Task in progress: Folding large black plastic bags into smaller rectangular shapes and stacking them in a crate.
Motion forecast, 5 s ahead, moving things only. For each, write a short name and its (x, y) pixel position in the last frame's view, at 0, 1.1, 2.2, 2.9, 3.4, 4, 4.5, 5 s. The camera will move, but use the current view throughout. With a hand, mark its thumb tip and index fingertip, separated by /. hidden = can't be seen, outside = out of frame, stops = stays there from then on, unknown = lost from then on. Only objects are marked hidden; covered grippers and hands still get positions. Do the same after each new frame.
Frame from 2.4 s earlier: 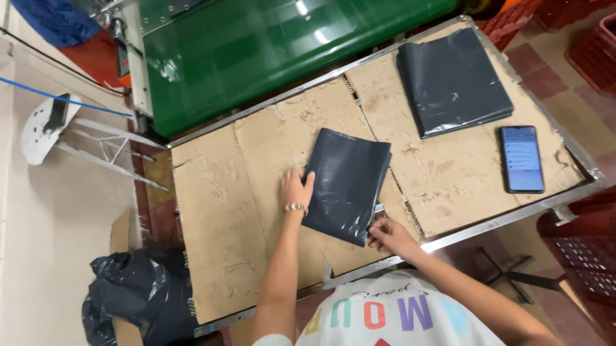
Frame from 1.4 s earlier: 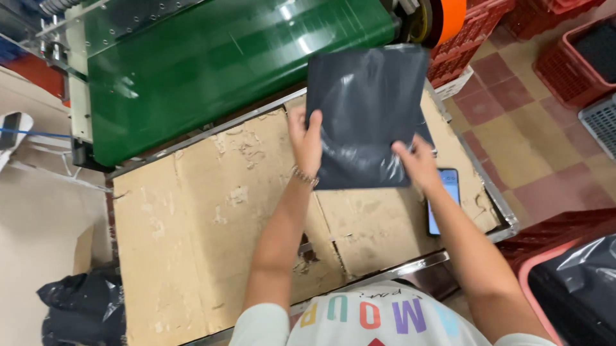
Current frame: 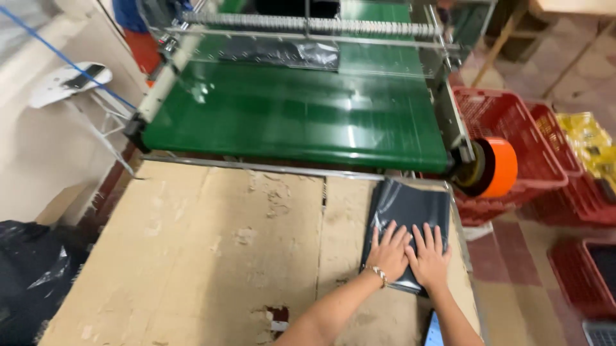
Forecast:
black plastic bag: (409, 234) (401, 248) stops
left hand: (406, 255)/(408, 234) (182, 278)/(185, 278) (179, 283)/(178, 285) (179, 284)/(177, 287) (180, 284)/(178, 286) (180, 285)/(177, 287) (191, 272)/(191, 272) (233, 200)/(236, 205)
right hand: (405, 246)/(412, 226) (269, 289)/(276, 274) (263, 286)/(277, 270) (266, 286)/(278, 271) (267, 286)/(278, 271) (266, 286)/(277, 272) (266, 287)/(277, 273) (262, 290)/(275, 274)

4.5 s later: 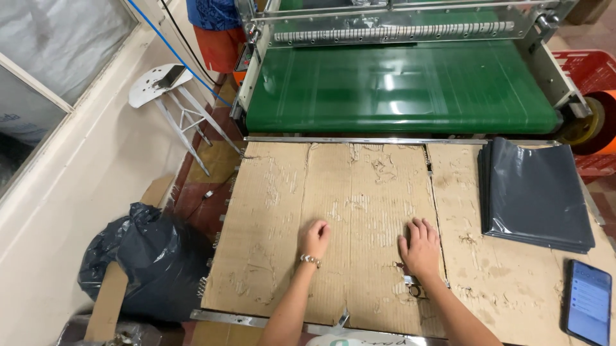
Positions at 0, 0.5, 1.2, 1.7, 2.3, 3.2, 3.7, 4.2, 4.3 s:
black plastic bag: (354, 24) (354, 24) (361, 61) (353, 109) (353, 213) (350, 181) (347, 202) (343, 200) (344, 197)
left hand: (328, 225)/(327, 226) (344, 165)/(347, 170) (328, 139)/(339, 142) (327, 184)/(326, 177) (292, 116)/(299, 110) (267, 241)/(261, 250) (254, 268)/(250, 268) (341, 296)/(333, 266) (313, 281)/(296, 254)
right hand: (399, 236)/(408, 223) (402, 236)/(411, 223) (402, 233)/(411, 220) (419, 217)/(446, 198) (470, 298)/(470, 300) (447, 238)/(461, 223) (466, 268)/(476, 249) (384, 307)/(377, 277) (409, 285)/(414, 257)

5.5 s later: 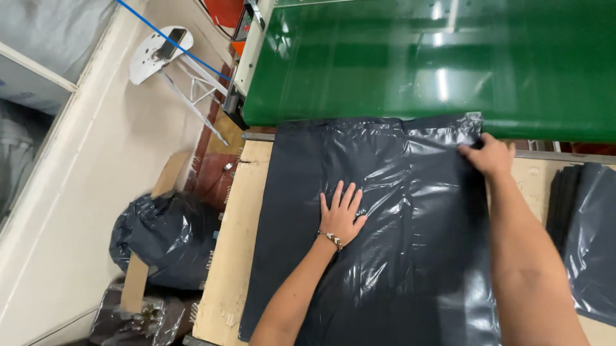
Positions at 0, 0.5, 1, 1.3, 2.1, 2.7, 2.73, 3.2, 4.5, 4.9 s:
black plastic bag: (371, 235) (376, 271) (371, 277) (370, 275) (379, 283) (363, 286) (363, 287) (368, 280) stops
left hand: (365, 217)/(361, 192) (328, 204)/(322, 190) (256, 207)/(255, 193) (328, 213)/(325, 189) (299, 190)/(300, 184) (247, 240)/(249, 242) (246, 251)/(250, 253) (263, 303)/(265, 306) (344, 267)/(335, 231) (294, 302)/(285, 271)
right hand: (456, 148)/(474, 142) (471, 201)/(471, 196) (509, 233)/(489, 218) (422, 215)/(420, 193) (459, 209)/(461, 200) (512, 261)/(513, 265) (510, 275)/(510, 277) (480, 324)/(479, 319) (382, 259)/(402, 230) (432, 291)/(455, 269)

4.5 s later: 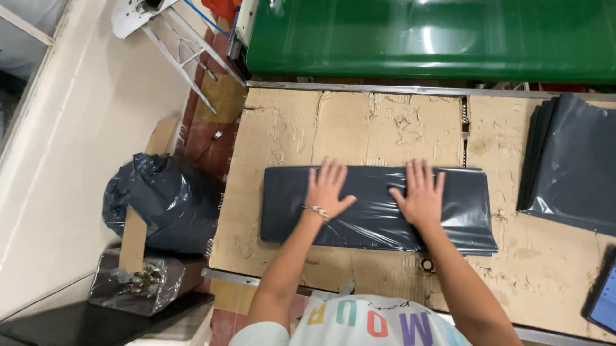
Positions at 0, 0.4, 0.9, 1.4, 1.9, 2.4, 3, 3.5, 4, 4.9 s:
black plastic bag: (377, 209) (378, 209) (376, 236) (423, 229) (422, 232) (463, 241) (609, 152) (595, 152) (605, 154) (597, 162)
left hand: (354, 200)/(345, 168) (307, 235)/(298, 206) (353, 279)/(347, 270) (367, 220)/(362, 221) (379, 212)/(366, 207) (463, 222)/(456, 210) (574, 124)/(554, 126) (554, 129)/(535, 123) (594, 191)/(601, 161) (359, 195)/(351, 180)
right hand: (389, 190)/(407, 163) (435, 213)/(455, 192) (346, 286)/(341, 263) (423, 270)/(418, 268) (423, 265)/(419, 276) (450, 269)/(448, 266) outside outside (611, 180)/outside (431, 198)/(446, 177)

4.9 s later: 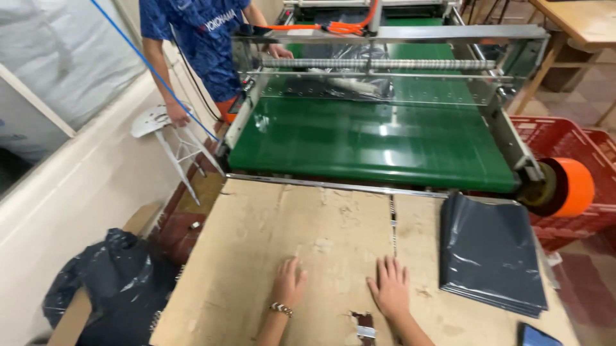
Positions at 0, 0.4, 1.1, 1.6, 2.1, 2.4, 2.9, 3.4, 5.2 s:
black plastic bag: (342, 77) (342, 77) (342, 77) (342, 77) (342, 77) (342, 77) (342, 77) (342, 77) (290, 266)
left hand: (305, 271)/(300, 258) (274, 274)/(270, 265) (270, 276)/(270, 270) (268, 276)/(269, 271) (270, 276)/(271, 272) (269, 276)/(270, 275) (284, 249)/(284, 246) (297, 199)/(306, 204) unknown
right hand: (367, 276)/(379, 258) (364, 276)/(376, 256) (363, 274)/(374, 254) (363, 274)/(374, 254) (364, 274)/(375, 254) (364, 274)/(374, 254) (362, 276)/(372, 255) (360, 275)/(371, 255) outside

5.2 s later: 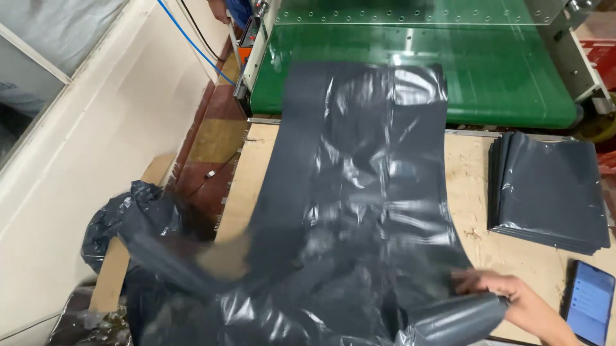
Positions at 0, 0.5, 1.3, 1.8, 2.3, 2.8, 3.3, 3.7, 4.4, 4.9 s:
black plastic bag: (351, 211) (367, 165) (362, 184) (361, 212) (365, 203) (366, 196) (362, 187) (362, 191) (361, 220) (363, 224)
right hand: (470, 301)/(458, 293) (466, 205)/(459, 205) (459, 251)/(457, 247) (459, 282)/(475, 282) (404, 250)/(412, 228) (364, 194)/(364, 174) (404, 141)/(419, 126) (421, 135)/(430, 132) (449, 192)/(437, 182) (385, 183)/(387, 160)

